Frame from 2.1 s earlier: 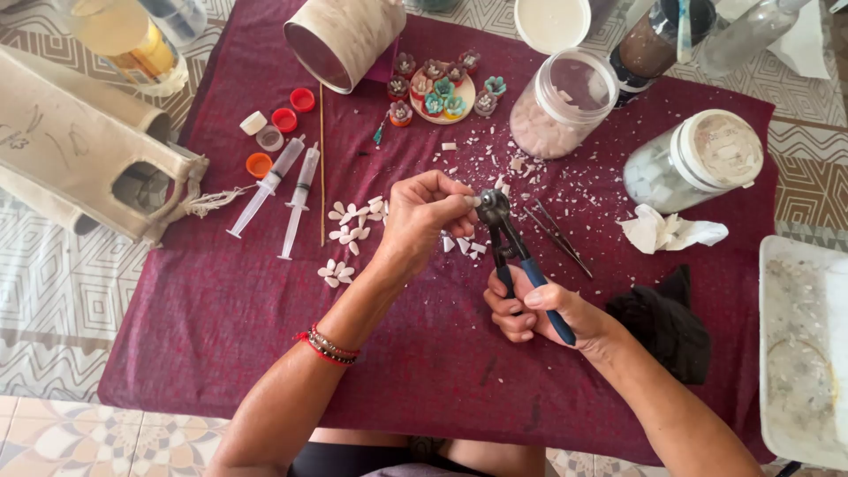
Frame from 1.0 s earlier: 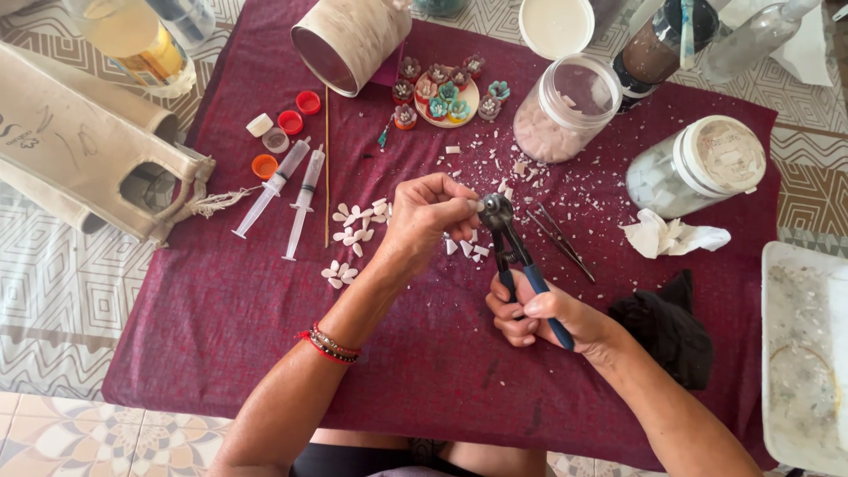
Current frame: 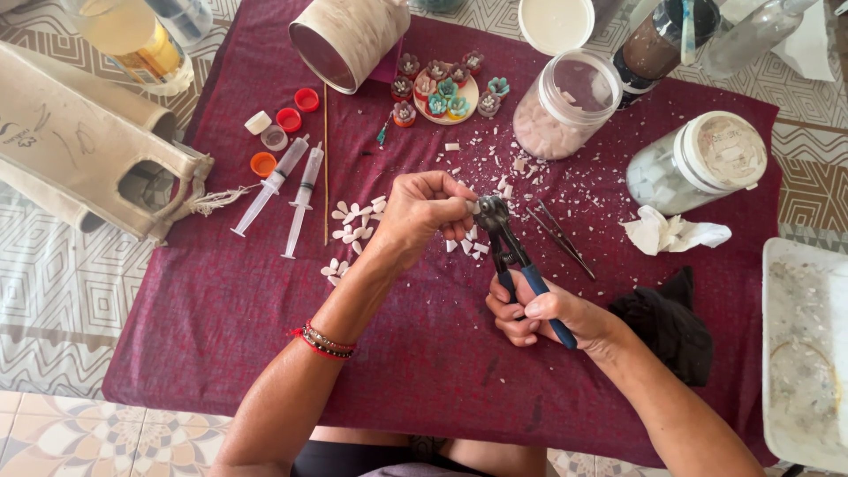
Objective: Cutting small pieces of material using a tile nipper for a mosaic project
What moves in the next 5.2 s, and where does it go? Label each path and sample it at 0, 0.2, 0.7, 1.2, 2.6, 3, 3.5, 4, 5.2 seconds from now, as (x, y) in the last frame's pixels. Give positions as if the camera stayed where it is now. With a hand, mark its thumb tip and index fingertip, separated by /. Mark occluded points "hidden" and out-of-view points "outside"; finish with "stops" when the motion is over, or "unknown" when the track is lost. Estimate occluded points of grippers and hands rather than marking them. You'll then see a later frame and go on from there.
left hand: (470, 208)/(473, 200) (470, 208)/(473, 200) (476, 195)/(480, 184) (473, 193)/(477, 187) (476, 209)/(474, 198) stops
right hand: (527, 317)/(503, 299) (524, 317)/(502, 298) (536, 302)/(509, 284) (534, 301)/(505, 283) (521, 310)/(503, 293) (515, 312)/(501, 295) (504, 308)/(493, 295) (507, 312)/(494, 296) (513, 310)/(497, 296)

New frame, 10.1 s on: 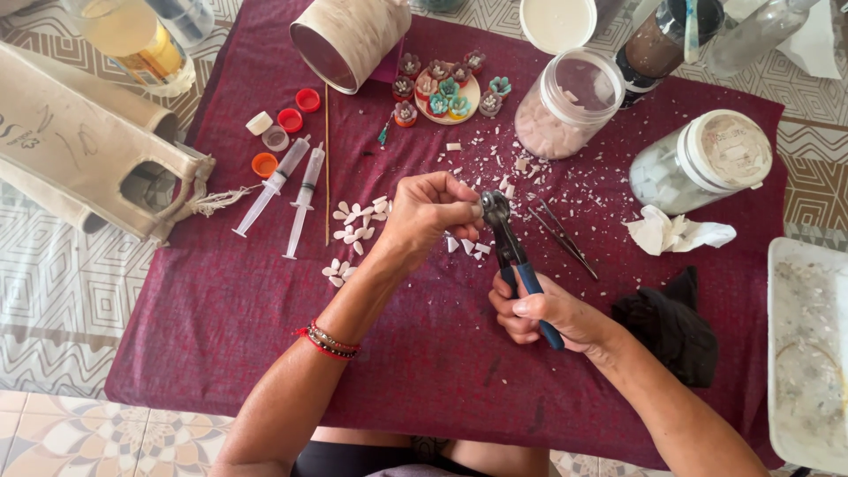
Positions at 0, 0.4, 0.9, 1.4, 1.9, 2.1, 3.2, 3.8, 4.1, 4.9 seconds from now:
blue-handled tile nipper: (514, 257) (522, 249) (521, 251) (517, 255) (516, 256) (516, 257) (526, 242) stops
small pale pink tile piece: (480, 207) (481, 198) (478, 197) (478, 199) (477, 201) (476, 200) (475, 183) (476, 186) (455, 182) (471, 185)
left hand: (478, 210)/(477, 199) (482, 205)/(477, 183) (479, 207)/(478, 189) (479, 205)/(477, 193) (478, 205)/(475, 193) (476, 204)/(475, 192) (467, 187)/(482, 173) (469, 183)/(477, 168) (459, 175)/(469, 171) (466, 177)/(470, 174)
right hand: (513, 312)/(500, 294) (527, 299)/(508, 285) (530, 306)/(504, 289) (525, 314)/(504, 294) (520, 314)/(505, 296) (514, 309)/(506, 294) (535, 290)/(505, 280) stops

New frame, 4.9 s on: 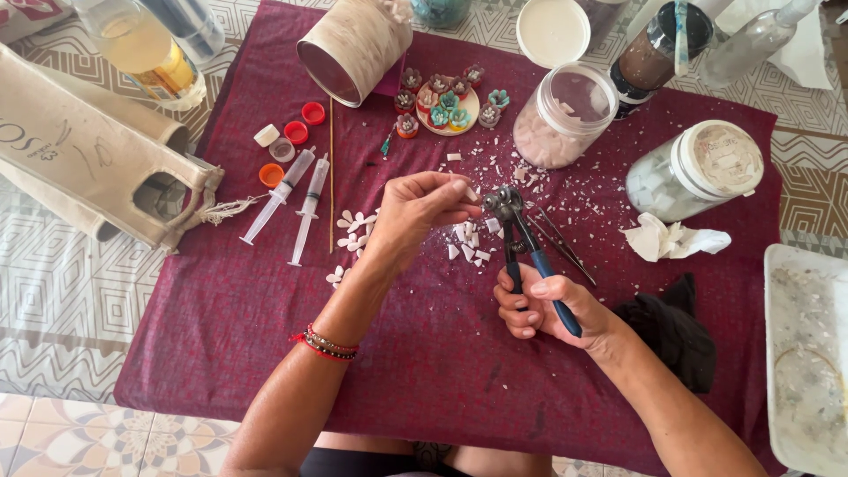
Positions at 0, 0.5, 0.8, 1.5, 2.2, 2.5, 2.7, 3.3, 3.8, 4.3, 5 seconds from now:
blue-handled tile nipper: (525, 249) (525, 250) (524, 249) (521, 253) (515, 265) stops
small pale pink tile piece: (470, 193) (469, 194) (471, 197) (475, 203) (472, 213) stops
left hand: (465, 186)/(470, 183) (452, 170)/(471, 183) (470, 196)/(470, 182) (471, 202)/(472, 189) (469, 213)/(476, 205) stops
right hand: (533, 292)/(504, 285) (534, 294)/(503, 286) (534, 295)/(502, 287) (529, 301)/(501, 290) (525, 316)/(503, 301) stops

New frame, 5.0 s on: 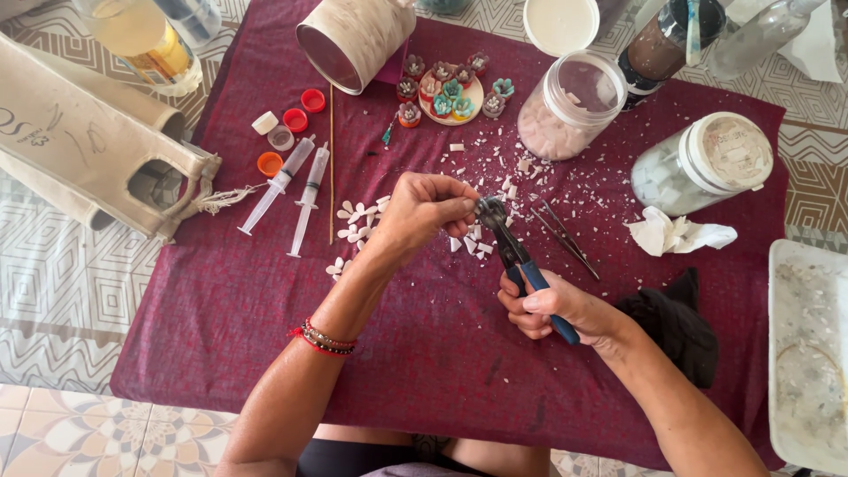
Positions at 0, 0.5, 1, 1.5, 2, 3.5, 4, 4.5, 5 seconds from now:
right hand: (523, 308)/(509, 293) (522, 309)/(507, 295) (520, 310)/(507, 296) (528, 302)/(510, 291) (540, 308)/(509, 293) (532, 313)/(509, 299) (528, 304)/(509, 294) (546, 305)/(509, 292) (545, 310)/(508, 295)

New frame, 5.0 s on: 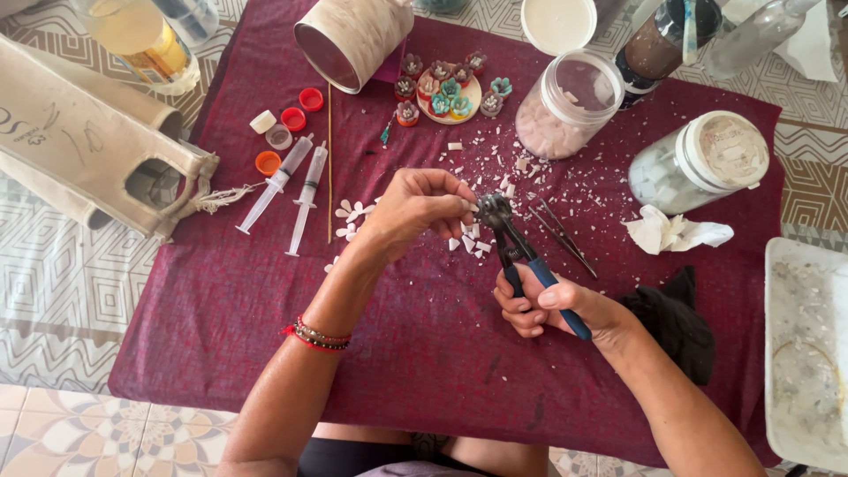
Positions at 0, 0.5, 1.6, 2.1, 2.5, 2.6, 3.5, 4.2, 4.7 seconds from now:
blue-handled tile nipper: (522, 254) (520, 261) (515, 265) (516, 261) (517, 260) (518, 259) (536, 210) (496, 224) (516, 226)
small pale pink tile piece: (474, 208) (471, 209) (469, 210) (470, 211) (471, 209) (471, 209) (461, 185) (450, 174) (414, 211)
left hand: (467, 207)/(473, 198) (466, 206)/(476, 199) (465, 207)/(472, 198) (466, 207)/(472, 199) (466, 206)/(474, 198) (465, 206)/(473, 198) (453, 187)/(465, 174) (447, 179)/(450, 168) (417, 186)/(414, 170)
right hand: (541, 309)/(505, 294) (540, 316)/(501, 299) (519, 312)/(505, 300) (529, 311)/(506, 298) (533, 310)/(506, 297) (534, 310)/(505, 297) (518, 266)/(508, 249) (507, 263)/(483, 262) (547, 285)/(506, 275)

